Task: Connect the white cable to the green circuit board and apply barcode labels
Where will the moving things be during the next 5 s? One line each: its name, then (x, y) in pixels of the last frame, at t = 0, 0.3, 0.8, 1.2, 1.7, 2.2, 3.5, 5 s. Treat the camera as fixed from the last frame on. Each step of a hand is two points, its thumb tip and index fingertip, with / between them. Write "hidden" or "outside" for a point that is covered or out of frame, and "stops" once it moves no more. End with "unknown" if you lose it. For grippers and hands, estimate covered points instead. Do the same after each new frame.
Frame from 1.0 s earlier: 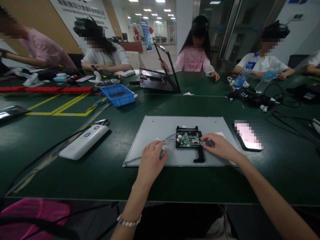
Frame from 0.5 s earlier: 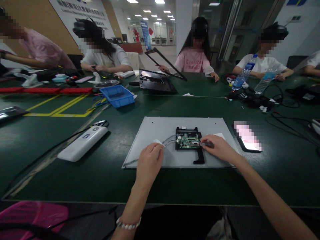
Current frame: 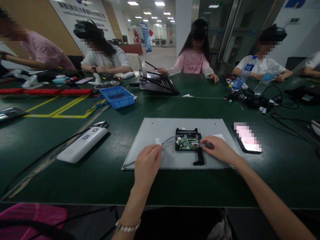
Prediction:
long white tape strip: (158, 142) (159, 142) (160, 144) (159, 144) (161, 147) (155, 142) (153, 136) (157, 135)
small white tape piece: (183, 129) (183, 129) (183, 129) (183, 129) (183, 129) (183, 129) (183, 128) (208, 125)
white adhesive label strip: (202, 145) (202, 145) (202, 145) (202, 145) (202, 144) (202, 144) (219, 137) (218, 136)
left hand: (160, 151)/(163, 148) (164, 152)/(165, 149) (164, 151)/(164, 149) (165, 151)/(164, 149) (164, 150)/(163, 145) (163, 152)/(168, 150) (155, 145)/(158, 142) (153, 147)/(159, 144)
right hand: (205, 148)/(201, 145) (205, 148)/(201, 145) (205, 148)/(201, 146) (205, 149)/(201, 145) (205, 148)/(201, 144) (204, 148)/(202, 145) (184, 131)/(182, 130) (217, 137)/(212, 132)

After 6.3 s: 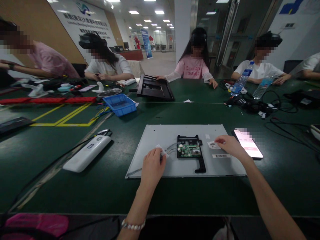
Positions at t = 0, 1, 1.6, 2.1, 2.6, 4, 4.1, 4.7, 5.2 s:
long white tape strip: (161, 149) (159, 148) (153, 145) (151, 146) stops
small white tape piece: (207, 136) (207, 136) (207, 136) (207, 136) (207, 136) (207, 133) (200, 132) (181, 134) (182, 134)
left hand: (164, 156)/(165, 153) (165, 157)/(168, 154) (151, 154)/(154, 151) (153, 154)/(154, 145) (181, 135)/(182, 129) (186, 145)/(182, 133) stops
right hand: (219, 144)/(215, 143) (212, 140)/(209, 136) (212, 136)/(210, 136) (219, 138)/(213, 134) (218, 142)/(215, 140) (207, 134)/(204, 133) (201, 134)/(198, 133) (187, 136)/(185, 138) (187, 137)/(184, 138)

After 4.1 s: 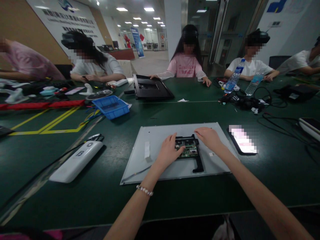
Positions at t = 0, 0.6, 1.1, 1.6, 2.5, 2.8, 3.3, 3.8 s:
small white tape piece: (195, 132) (177, 135) (178, 135) (178, 135) (206, 136) stops
right hand: (197, 133)/(194, 133) (183, 137)/(181, 139) (183, 137)/(180, 139) (183, 137)/(180, 138) (214, 138)/(207, 135) (218, 141)/(215, 135) (218, 138)/(216, 133) (210, 137)/(207, 137)

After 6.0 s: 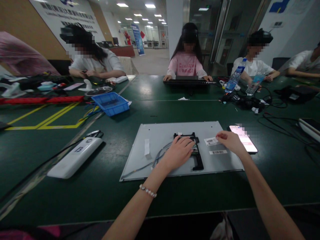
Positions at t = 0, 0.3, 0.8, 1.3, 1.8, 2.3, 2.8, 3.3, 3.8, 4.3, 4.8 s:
long white tape strip: (147, 147) (147, 147) (147, 147) (147, 147) (147, 147) (147, 150) (161, 158) (162, 156) (162, 156) (162, 156) (161, 152)
white adhesive label strip: (218, 139) (202, 148) (200, 148) (201, 147) (202, 146) (202, 146) (202, 146) (202, 147) (202, 149) (213, 143) (215, 143)
left hand: (192, 150)/(196, 145) (194, 152)/(198, 146) (197, 157)/(202, 151) (198, 157)/(203, 150) (149, 142)/(150, 133) (147, 144)/(149, 142) (157, 151)/(157, 148) (163, 160)/(164, 157) (163, 161)/(163, 151) (167, 163)/(167, 155) (161, 167)/(166, 165)
right hand: (217, 139)/(216, 139) (206, 147)/(205, 146) (204, 148)/(202, 148) (205, 147)/(202, 147) (207, 145)/(204, 145) (207, 145)/(204, 146) (207, 145)/(204, 146) (206, 147)/(203, 147) (204, 152)/(201, 148) (213, 144)/(213, 142) (218, 141)/(218, 142)

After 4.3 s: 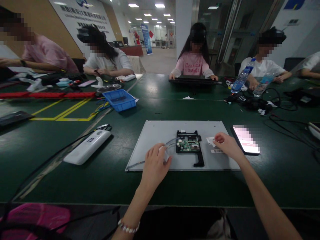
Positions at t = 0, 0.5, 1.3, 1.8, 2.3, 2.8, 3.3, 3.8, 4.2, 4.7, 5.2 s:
long white tape strip: (165, 150) (163, 146) (153, 140) (152, 141) (153, 140) (152, 141) (153, 140) stops
small white tape piece: (183, 131) (183, 131) (183, 131) (186, 129) (186, 128) (191, 127) (206, 131) (205, 130) stops
left hand: (169, 157)/(168, 150) (163, 160)/(167, 159) (154, 148)/(155, 147) (153, 149)/(156, 148) (155, 149)/(157, 149) (154, 150)/(157, 149) (154, 149)/(156, 148) (171, 135)/(173, 134) (183, 131)/(184, 126) (183, 150)/(181, 126) (179, 154)/(180, 129)
right hand: (215, 142)/(215, 140) (220, 140)/(220, 140) (193, 136)/(189, 131) (191, 128)/(189, 129) (187, 130)/(183, 128) (194, 126)/(191, 126) (211, 134)/(209, 131) (217, 139)/(215, 139) (219, 137)/(218, 136) (210, 135)/(206, 131) (207, 130)/(204, 130)

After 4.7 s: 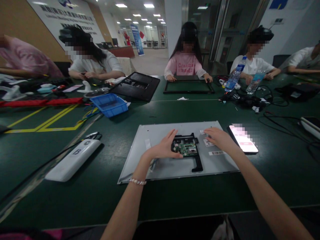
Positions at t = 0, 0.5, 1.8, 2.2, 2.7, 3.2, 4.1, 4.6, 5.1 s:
small white tape piece: (202, 132) (201, 131) (177, 134) stops
white adhesive label strip: (218, 141) (218, 141) (218, 141) (217, 140) (216, 139) (216, 141) (200, 149) stops
left hand: (180, 157)/(177, 130) (177, 161)/(176, 133) (177, 162)/(178, 133) (177, 163)/(177, 132) (185, 155)/(184, 131) (191, 155)/(194, 138) (196, 160)/(201, 151) (195, 158)/(200, 153) (173, 138)/(175, 132)
right hand: (208, 138)/(203, 134) (205, 132)/(202, 133) (182, 137)/(178, 136) (204, 136)/(200, 132) (215, 140)/(213, 137) (216, 141)/(216, 141) (202, 149)/(203, 147) (202, 151)/(200, 150) (204, 144)/(202, 145)

